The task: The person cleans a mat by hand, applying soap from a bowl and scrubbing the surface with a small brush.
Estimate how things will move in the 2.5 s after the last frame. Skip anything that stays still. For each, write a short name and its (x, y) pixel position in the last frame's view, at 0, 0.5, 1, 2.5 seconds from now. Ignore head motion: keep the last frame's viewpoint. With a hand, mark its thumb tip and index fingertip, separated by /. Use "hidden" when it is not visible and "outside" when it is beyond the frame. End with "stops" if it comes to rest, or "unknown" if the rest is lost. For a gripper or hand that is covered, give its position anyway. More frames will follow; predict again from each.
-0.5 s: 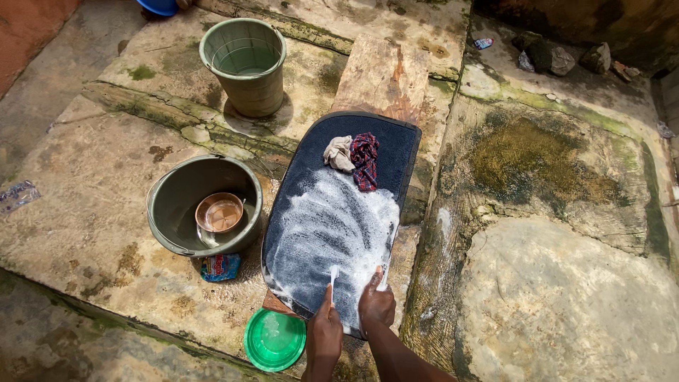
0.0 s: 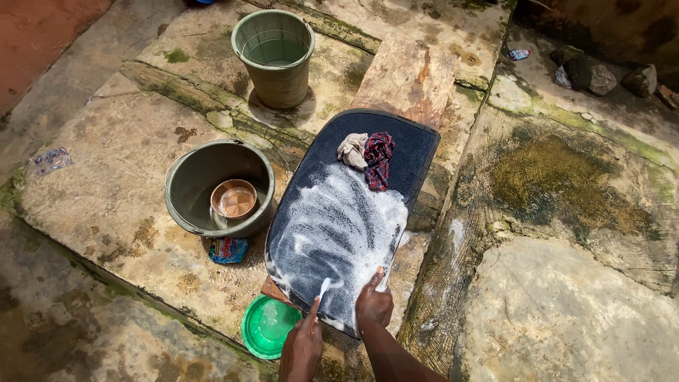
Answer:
small white scrubbing brush: (324, 290) (288, 275) (290, 253) (287, 273)
left hand: (315, 325)/(313, 296) (291, 314)/(281, 289) (275, 283)/(279, 262) (286, 305)/(279, 284)

